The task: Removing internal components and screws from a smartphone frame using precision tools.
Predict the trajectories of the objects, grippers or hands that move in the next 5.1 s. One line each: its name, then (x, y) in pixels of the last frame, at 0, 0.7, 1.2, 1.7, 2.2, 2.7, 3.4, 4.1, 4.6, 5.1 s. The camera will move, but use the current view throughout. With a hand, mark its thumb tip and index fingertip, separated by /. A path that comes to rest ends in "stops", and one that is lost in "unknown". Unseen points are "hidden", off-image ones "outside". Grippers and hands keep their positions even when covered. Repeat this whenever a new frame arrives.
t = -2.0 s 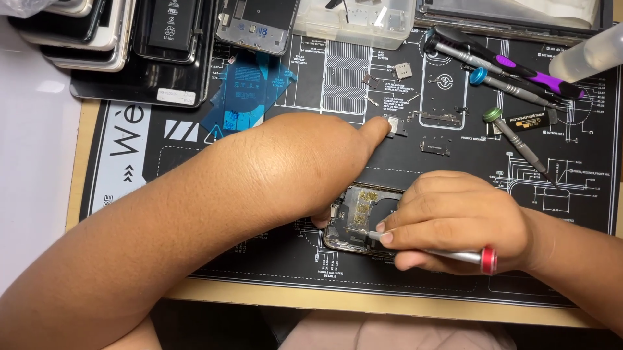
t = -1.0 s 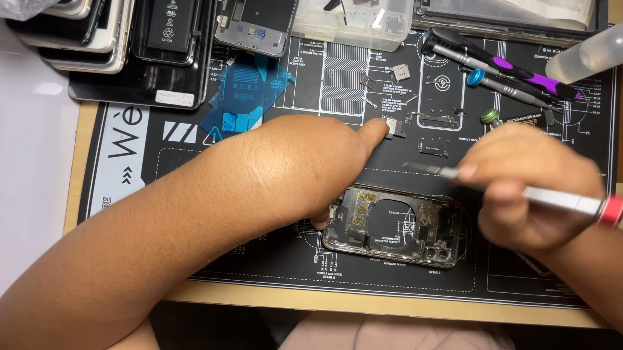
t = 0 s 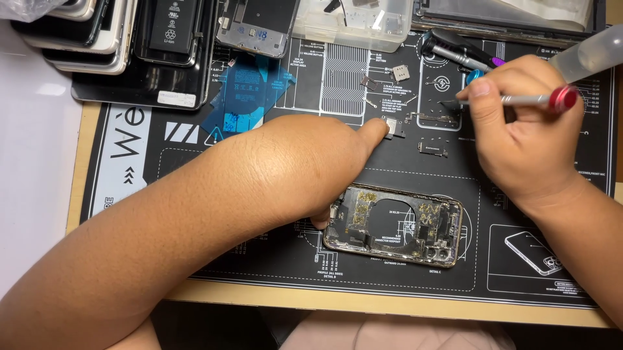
precision knife with red cap: (511, 100) (509, 116) (515, 111) (506, 125) (522, 119) (499, 224) (444, 217) (439, 219) (444, 209) (429, 217)
left hand: (306, 226)/(372, 134) (305, 226)/(372, 133) (307, 226)/(370, 134) (305, 226)/(372, 133) (307, 225)/(375, 129) (315, 193)/(384, 125) (315, 201)/(313, 209) (332, 186)/(332, 192) (361, 181)/(342, 169) (350, 163)/(330, 163)
right hand: (479, 76)/(462, 95) (482, 83)/(448, 100) (495, 79)/(452, 90) (481, 92)/(445, 95) (502, 82)/(455, 93) (462, 196)/(435, 176) (410, 187)/(410, 176) (404, 193)/(413, 195) (422, 180)/(419, 177) (400, 189)/(390, 159)

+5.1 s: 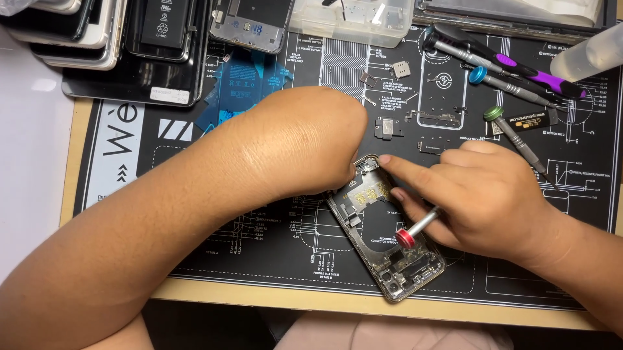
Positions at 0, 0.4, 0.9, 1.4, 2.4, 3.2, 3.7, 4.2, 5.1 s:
smartphone frame: (386, 227) (385, 228) (385, 228) (385, 228) (384, 227) (384, 228) (385, 228) (385, 226) (396, 239)
precision knife with red cap: (426, 220) (414, 222) (412, 222) (410, 220) (417, 215) (410, 222) (410, 223) (410, 225) (417, 221)
left hand: (347, 163)/(326, 162) (336, 157)/(322, 162) (340, 162)/(327, 164) (350, 155)/(359, 164) (362, 174)/(354, 159) (360, 173)/(349, 166) (352, 166)/(349, 167) (310, 166)/(310, 180) (359, 164)/(346, 173)
right hand: (397, 190)/(388, 160) (393, 195)/(377, 167) (391, 195)/(376, 169) (388, 195)/(375, 171) (389, 191)/(403, 180) (382, 200)/(387, 186) (383, 202)/(387, 187) (389, 200)/(391, 190) (381, 192)/(376, 184)

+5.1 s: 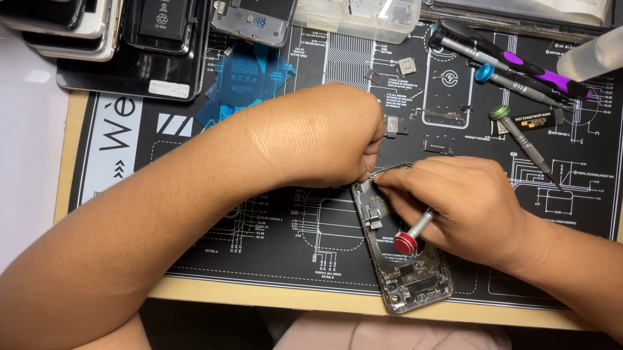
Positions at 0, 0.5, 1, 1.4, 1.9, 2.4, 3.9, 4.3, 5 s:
precision knife with red cap: (423, 222) (415, 217) (420, 215) (441, 224) (420, 234) (421, 233) (546, 127) (572, 93) (577, 42)
black charging port flex cable: (369, 194) (369, 195) (372, 192) (376, 186) (376, 188) (377, 187) (467, 107) (468, 94) (482, 46)
left hand: (364, 163)/(350, 172) (363, 164)/(351, 175) (362, 162)/(351, 172) (364, 162)/(349, 171) (362, 160)/(347, 173) (363, 159)/(348, 172) (440, 108)/(431, 117) (481, 107)/(446, 76) (437, 100)/(408, 90)
right hand: (386, 192)/(381, 183) (387, 190)/(376, 183) (387, 188)/(383, 181) (394, 192)/(391, 175) (403, 190)/(393, 178) (405, 190)/(394, 176) (491, 96)/(485, 83) (480, 96)/(482, 102) (529, 30)/(534, 54)

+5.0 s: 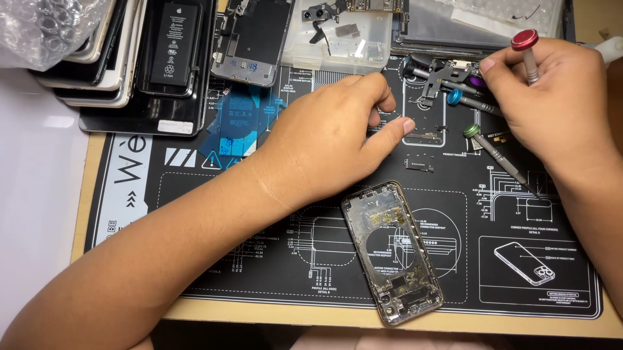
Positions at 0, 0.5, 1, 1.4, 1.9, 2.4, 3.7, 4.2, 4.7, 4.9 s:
smartphone frame: (391, 254) (391, 254) (391, 254) (393, 254) (395, 254) (398, 248) (367, 227) stops
precision knife with red cap: (531, 66) (526, 67) (522, 80) (509, 115) (444, 204) (445, 197) (454, 191) (449, 192) (446, 193) (455, 192)
black charging port flex cable: (448, 74) (459, 68) (460, 76) (455, 84) stops
left hand: (406, 124)/(383, 116) (402, 130)/(381, 116) (403, 133)/(381, 120) (378, 169)/(350, 166) (363, 188)/(344, 188) (383, 188)/(367, 193) (357, 167)/(380, 172) (363, 167)/(381, 168) (357, 179)/(375, 170) (350, 184)/(373, 169)
right hand: (490, 58)/(495, 78) (503, 57)/(505, 65) (506, 75)/(497, 71) (466, 108)/(489, 129) (423, 216)/(427, 220) (416, 205)/(445, 225) (407, 204)/(413, 217) (403, 204)/(410, 219) (401, 205)/(398, 216) (406, 205)/(425, 222)

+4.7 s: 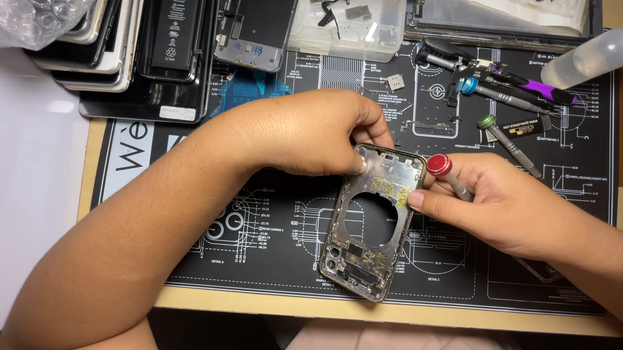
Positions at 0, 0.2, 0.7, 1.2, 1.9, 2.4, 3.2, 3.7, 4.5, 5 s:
smartphone frame: (373, 222) (377, 221) (383, 173) (368, 192) (365, 194) (362, 193) (337, 206) (324, 216) (311, 214) (308, 214)
precision knife with red cap: (458, 186) (467, 185) (485, 157) (472, 177) (463, 178) (453, 181) (464, 179) (525, 246) (395, 209) (344, 198)
left hand: (364, 170)/(384, 161) (357, 175)/(382, 160) (370, 127)/(396, 103) (362, 156)/(373, 167) (361, 152)/(381, 168) (371, 154)/(358, 160) (350, 173)/(340, 179) (337, 183)/(340, 176) (309, 168)/(302, 178) (277, 176)/(285, 190)
right hand: (410, 198)/(406, 209) (415, 197)/(434, 215) (425, 166)/(448, 192) (411, 193)/(439, 212) (410, 196)/(419, 208) (404, 194)/(394, 203) (423, 182)/(416, 167) (578, 296)/(514, 246) (394, 215)/(379, 187) (376, 238)/(355, 190)

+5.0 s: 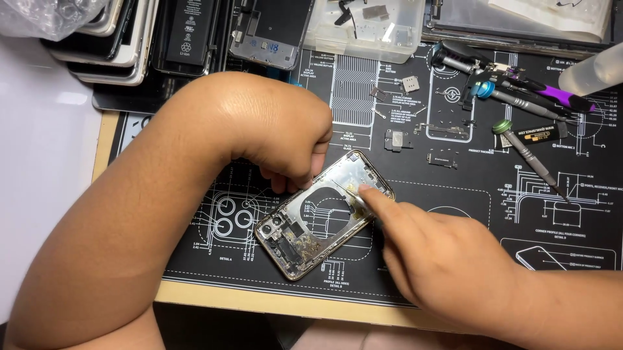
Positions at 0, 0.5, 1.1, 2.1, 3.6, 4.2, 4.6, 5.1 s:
precision knife with red cap: (357, 199) (344, 194) (344, 193) (340, 191) (344, 195) (343, 195) (339, 192) (336, 190)
left hand: (293, 175)/(299, 189) (296, 173)/(299, 188) (295, 174)/(300, 187) (299, 165)/(294, 181) stops
right hand: (389, 241)/(369, 192) (375, 231)/(354, 186) (373, 232)/(353, 186) (357, 218)/(350, 191) (350, 214)/(353, 181) (362, 214)/(352, 187) stops

